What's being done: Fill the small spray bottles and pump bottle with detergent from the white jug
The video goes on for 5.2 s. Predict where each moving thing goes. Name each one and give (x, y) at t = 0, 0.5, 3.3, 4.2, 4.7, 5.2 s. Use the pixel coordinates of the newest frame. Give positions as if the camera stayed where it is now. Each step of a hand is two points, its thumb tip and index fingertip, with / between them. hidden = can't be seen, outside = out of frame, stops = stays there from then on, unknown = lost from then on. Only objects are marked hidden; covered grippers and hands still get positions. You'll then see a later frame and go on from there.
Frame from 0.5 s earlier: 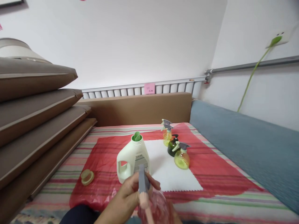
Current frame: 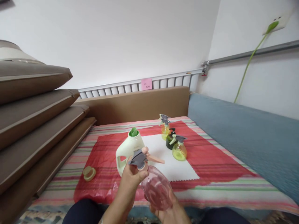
white detergent jug: (130, 149) (130, 149) (144, 151) (149, 152) stops
clear pink spray bottle: (157, 189) (156, 191) (198, 158) (196, 139) (193, 133) (178, 131)
gray and pink spray head: (139, 160) (137, 161) (126, 141) (139, 138) stops
left hand: (146, 170)/(144, 155) (147, 173)/(146, 163) (128, 139)/(131, 135) (141, 139)/(144, 136) (142, 139)/(144, 136) (140, 140)/(143, 140)
right hand: (168, 188)/(157, 181) (167, 189)/(155, 185) (209, 157)/(197, 153) (201, 133)/(201, 126) (193, 132)/(195, 119) (180, 138)/(169, 120)

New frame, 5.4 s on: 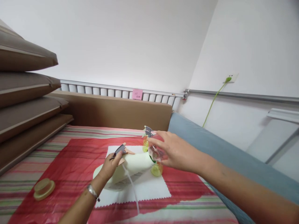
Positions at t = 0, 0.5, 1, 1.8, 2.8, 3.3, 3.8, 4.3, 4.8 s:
white detergent jug: (127, 167) (121, 166) (116, 170) (121, 166) stops
clear pink spray bottle: (157, 148) (153, 144) (154, 154) (137, 195) (129, 202) (121, 221) (117, 220) (114, 218) (111, 217)
gray and pink spray head: (119, 149) (112, 150) (99, 157) (62, 160) (93, 170) (96, 168) (94, 166) (87, 167) (86, 168)
right hand: (160, 157)/(147, 142) (155, 152)/(145, 132) (162, 150)/(158, 145) (148, 192)/(150, 182) (137, 214)/(144, 183) (136, 201)/(122, 221) unknown

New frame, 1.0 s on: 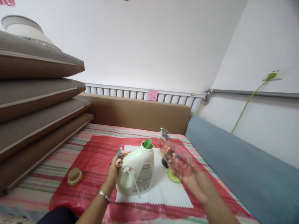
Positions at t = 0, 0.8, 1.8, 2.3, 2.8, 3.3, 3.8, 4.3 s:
clear pink spray bottle: (176, 158) (159, 197) (153, 203) (146, 220) (143, 218) (139, 215) stops
gray and pink spray head: (120, 155) (93, 154) (119, 166) (122, 165) (121, 163) (115, 163) stops
left hand: (120, 153)/(126, 150) (92, 156)/(94, 146) (119, 170)/(130, 175) (121, 169)/(130, 179) (120, 167)/(130, 181) (114, 167)/(125, 181) (114, 168)/(124, 182) (116, 168)/(126, 183)
right hand: (187, 155)/(179, 149) (172, 196)/(171, 187) (164, 217)/(166, 187) (160, 204)/(147, 221) unknown

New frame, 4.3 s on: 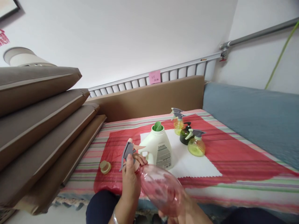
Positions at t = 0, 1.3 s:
clear pink spray bottle: (161, 189) (155, 191)
left hand: (130, 154)/(142, 165) (125, 153)/(136, 163)
right hand: (175, 190)/(160, 176) (170, 191)/(152, 177)

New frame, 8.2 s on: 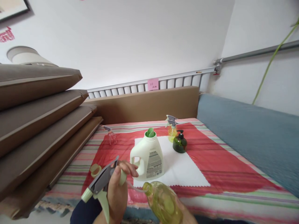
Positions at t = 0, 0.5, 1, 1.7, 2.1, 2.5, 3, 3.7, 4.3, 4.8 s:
white detergent jug: (148, 157) (148, 157) (151, 154) (163, 150) (162, 151) (162, 150) (161, 152) (140, 159) (144, 155) (144, 155)
clear yellow-green spray bottle: (164, 203) (182, 190) (199, 179) (209, 138) (207, 133) (204, 128) (186, 126) (166, 130) (171, 184) (169, 190)
gray and green spray head: (103, 180) (113, 159) (128, 153) (143, 144) (143, 144) (144, 145) (144, 146) (121, 155) (102, 153) (106, 152)
left hand: (117, 164)/(126, 176) (118, 152)/(127, 149) (134, 148)/(138, 144) (150, 143)/(152, 139) (152, 143)/(154, 141) (148, 142)/(152, 140) (150, 144)/(153, 141) (127, 150)/(134, 148) (108, 146)/(116, 142) (114, 145)/(121, 139)

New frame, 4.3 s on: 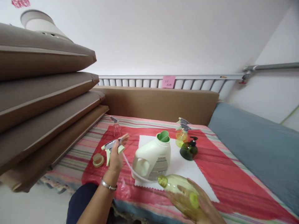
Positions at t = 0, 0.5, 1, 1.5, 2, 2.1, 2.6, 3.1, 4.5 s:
clear yellow-green spray bottle: (181, 193) (181, 201) (178, 197) (179, 199) (180, 198) (181, 199) (176, 199) (177, 206) (170, 210)
gray and green spray head: (111, 146) (118, 147) (136, 163) (135, 155) (140, 159) (139, 159) (145, 164) (144, 161) (144, 158)
left hand: (118, 139)/(126, 136) (128, 140)/(135, 135) (144, 157)/(157, 157) (136, 149)/(149, 148) (142, 155)/(155, 157) (141, 155)/(154, 158) (151, 162)/(160, 164) (155, 165)/(160, 166) (154, 164)/(159, 166)
right hand: (197, 190)/(184, 178) (199, 200)/(191, 185) (194, 199)/(188, 180) (198, 203)/(188, 184) (196, 209)/(191, 185) (187, 213)/(191, 183) (187, 196)/(171, 181) (194, 221)/(168, 204) (180, 202)/outside

